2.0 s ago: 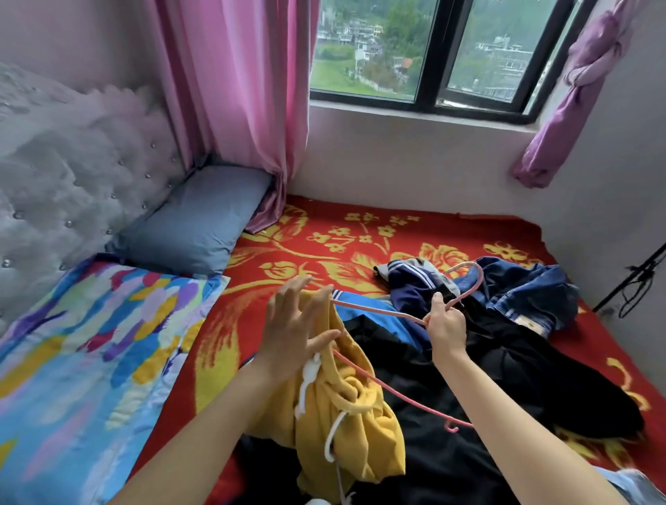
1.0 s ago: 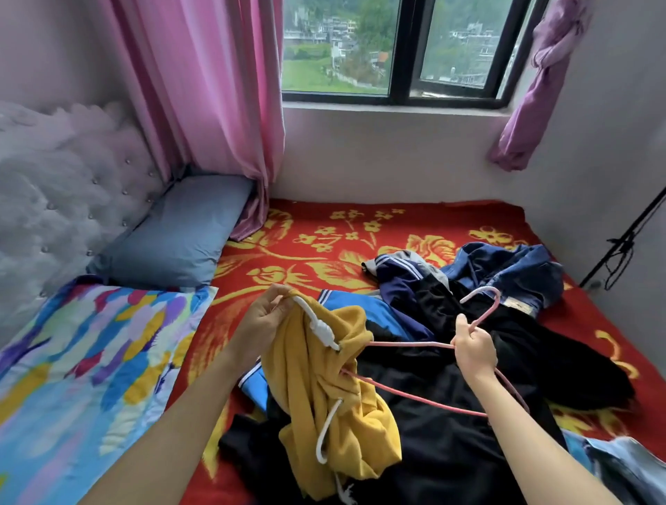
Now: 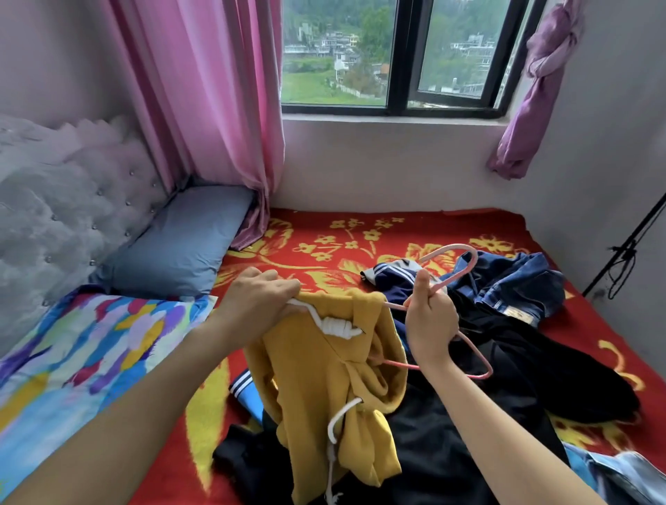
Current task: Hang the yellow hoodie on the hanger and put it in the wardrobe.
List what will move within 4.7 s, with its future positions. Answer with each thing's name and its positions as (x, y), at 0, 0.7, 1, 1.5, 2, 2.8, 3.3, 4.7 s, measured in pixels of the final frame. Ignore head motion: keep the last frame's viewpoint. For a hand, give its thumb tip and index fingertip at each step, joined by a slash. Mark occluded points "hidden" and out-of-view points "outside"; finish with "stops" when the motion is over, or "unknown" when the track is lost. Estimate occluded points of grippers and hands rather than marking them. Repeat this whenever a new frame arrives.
yellow hoodie: (325, 385) (289, 347) (285, 343) (267, 365) (286, 371) (296, 357) (286, 344) (281, 374)
pink hanger: (406, 312) (325, 214) (300, 191) (215, 245) (317, 276) (329, 233) (311, 217) (266, 264)
left hand: (305, 306)/(284, 301) (274, 242)/(262, 252) (252, 232)/(251, 242) (153, 279)/(169, 293) (253, 285)/(244, 295) (147, 289)/(155, 309) (208, 302)/(229, 286) (186, 333)/(194, 292)
right hand: (424, 266)/(404, 309) (380, 333)/(373, 317) (332, 297)/(327, 275) (385, 333)/(388, 320) (342, 292)/(338, 282) (354, 241)/(363, 248) (332, 219)/(335, 229) (289, 262)/(310, 267)

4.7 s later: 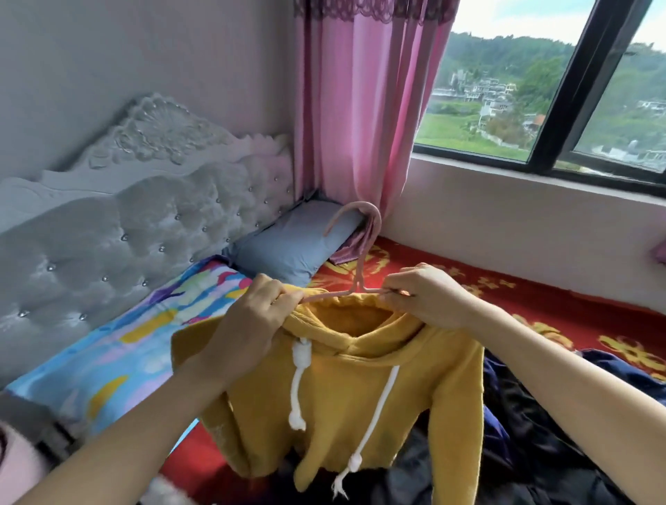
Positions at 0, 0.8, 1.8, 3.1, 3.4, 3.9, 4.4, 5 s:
yellow hoodie: (338, 390) outside hidden hidden hidden hidden hidden hidden
pink hanger: (358, 288) outside hidden hidden hidden hidden hidden hidden
left hand: (280, 322)/(296, 292) outside unknown
right hand: (378, 293)/(395, 304) outside unknown

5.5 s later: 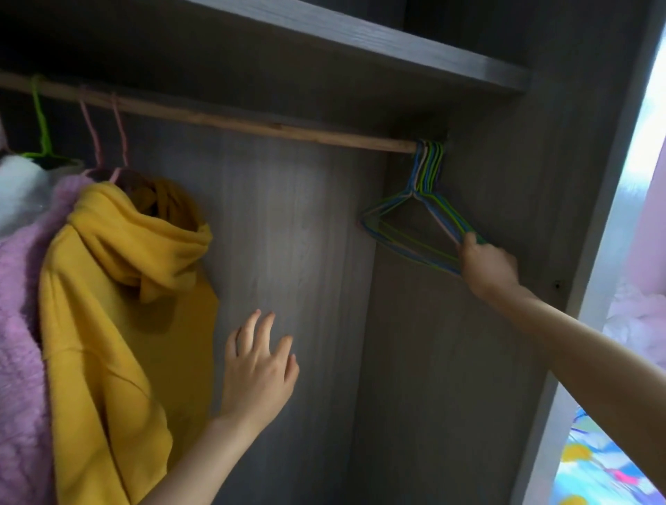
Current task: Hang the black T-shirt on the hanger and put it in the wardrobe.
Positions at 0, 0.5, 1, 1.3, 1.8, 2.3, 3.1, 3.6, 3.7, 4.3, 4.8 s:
blue hanger: (411, 195) (382, 185) (435, 424) outside hidden hidden hidden hidden hidden hidden hidden
left hand: (288, 362)/(281, 349) (328, 363)/(326, 326) (421, 492)/(397, 426) outside unknown
right hand: (470, 250)/(470, 250) (470, 249)/(476, 246) outside outside unknown

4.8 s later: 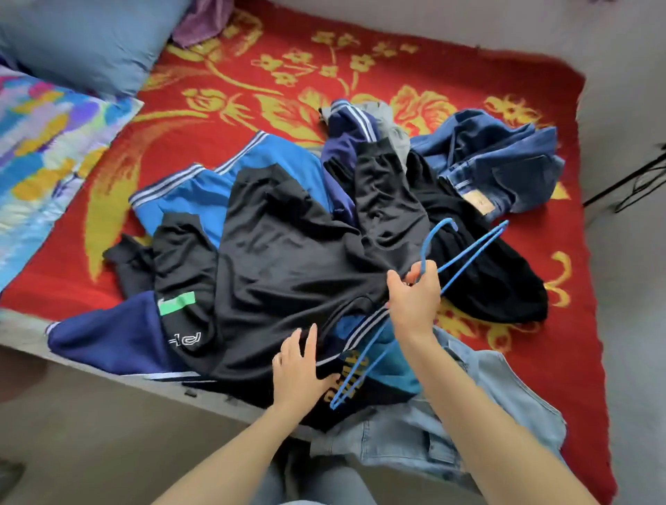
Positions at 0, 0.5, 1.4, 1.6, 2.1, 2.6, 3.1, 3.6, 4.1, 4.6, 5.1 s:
blue hanger: (427, 283) (474, 121) (436, 157) (432, 180) (416, 224) (377, 231) (375, 248) (347, 277) (285, 299) (337, 282) (386, 274)
black printed T-shirt: (302, 271) (284, 227) (235, 286) (230, 289) (225, 289) (230, 304) (238, 315) (237, 319) (232, 330) (224, 303) (233, 277)
left hand: (336, 370)/(307, 323) (170, 259)/(157, 248) (127, 182)/(121, 176) (133, 181)/(121, 190) (147, 154)/(146, 169) (175, 185)/(176, 199) (163, 213)/(167, 233) (144, 226)/(151, 238) (178, 251)/(186, 259) (111, 193)/(111, 150) (101, 164)/(102, 162)
right hand: (392, 273)/(410, 279) (412, 92)/(448, 96) (398, 151)/(410, 151) (400, 186)/(411, 176) (394, 216)/(405, 211) (360, 204)/(358, 223) (389, 182)/(374, 238) (358, 228)/(355, 273) (292, 248)/(305, 298) (375, 245)/(336, 279) (444, 244)/(389, 275)

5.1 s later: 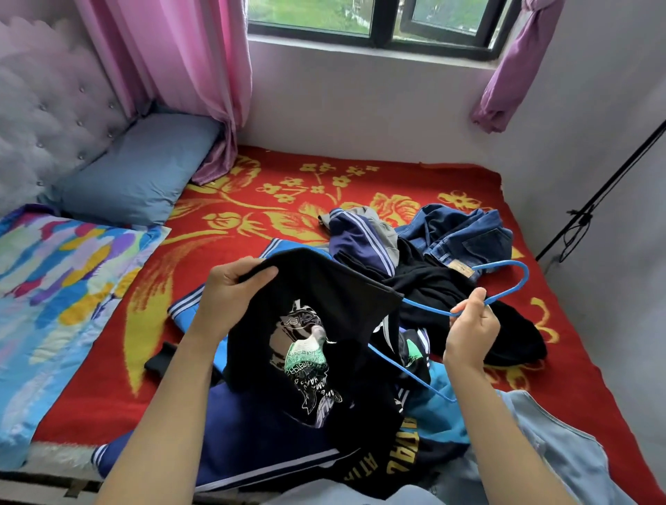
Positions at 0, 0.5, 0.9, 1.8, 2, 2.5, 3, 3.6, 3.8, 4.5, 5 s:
blue hanger: (450, 315) (454, 313) (426, 313) (366, 180) (386, 184) (305, 188) (375, 234) (410, 185) (418, 158) (175, 178) hidden
black printed T-shirt: (317, 349) (323, 345) (323, 365) (318, 333) (322, 334) (315, 336) (330, 341) (344, 322) (339, 314) (231, 392) outside
left hand: (274, 270)/(281, 267) (283, 258)/(282, 229) (301, 288)/(293, 295) (292, 225)/(293, 219) (307, 225)/(308, 219) (241, 235)/(246, 226) (297, 257)/(302, 251) (252, 226)/(257, 218) (236, 222)/(229, 234) outside unknown
right hand: (481, 289)/(453, 315) (489, 284)/(457, 311) (453, 282)/(428, 310) (456, 304)/(447, 301) (388, 306)/(378, 288) (454, 318)/(461, 314) (428, 275)/(415, 257) (433, 206)/(435, 208) (437, 185)/(438, 193) (226, 193)/(224, 194) outside

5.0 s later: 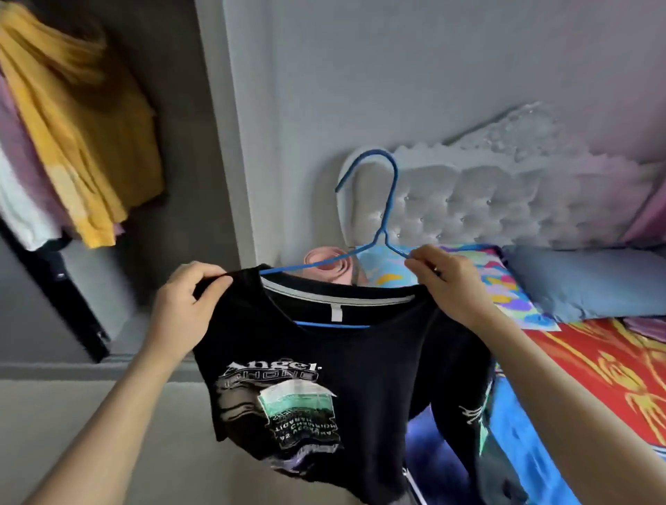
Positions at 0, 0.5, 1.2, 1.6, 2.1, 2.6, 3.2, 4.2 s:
blue hanger: (381, 239) (176, 183) (113, 131) (143, 112) (138, 106) (74, 11) outside outside
black printed T-shirt: (333, 385) (111, 333) (99, 238) (135, 196) (143, 168) (48, 88) (5, 64) (7, 73)
left hand: (223, 279)/(225, 276) (10, 233)/(2, 233) outside (34, 151)/(27, 137) (30, 98)/(17, 80) (3, 36)/outside outside/(1, 29) (3, 29)/(10, 27)
right hand: (407, 260)/(406, 263) (199, 200)/(201, 208) (132, 144)/(131, 149) (156, 122)/(156, 130) (147, 123)/(139, 121) (71, 21)/(61, 20) outside (62, 9)/(78, 17)

